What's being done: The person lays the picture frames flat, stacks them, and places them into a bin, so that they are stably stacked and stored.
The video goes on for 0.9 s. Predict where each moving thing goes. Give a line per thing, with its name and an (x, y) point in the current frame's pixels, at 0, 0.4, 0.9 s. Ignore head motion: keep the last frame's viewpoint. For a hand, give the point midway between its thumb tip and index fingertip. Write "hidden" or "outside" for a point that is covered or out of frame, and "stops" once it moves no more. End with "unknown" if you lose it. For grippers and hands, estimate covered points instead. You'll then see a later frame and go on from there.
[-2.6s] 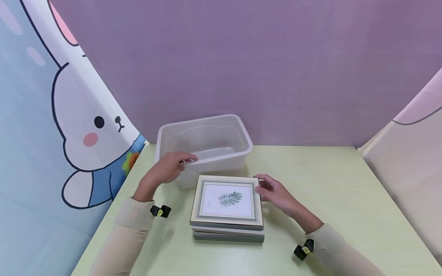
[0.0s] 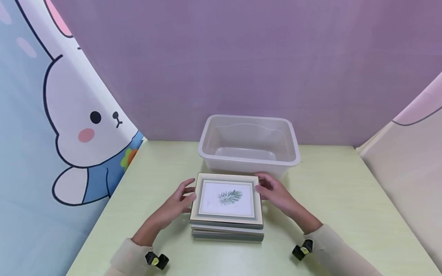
right hand: (254, 181) (258, 186) (261, 193)

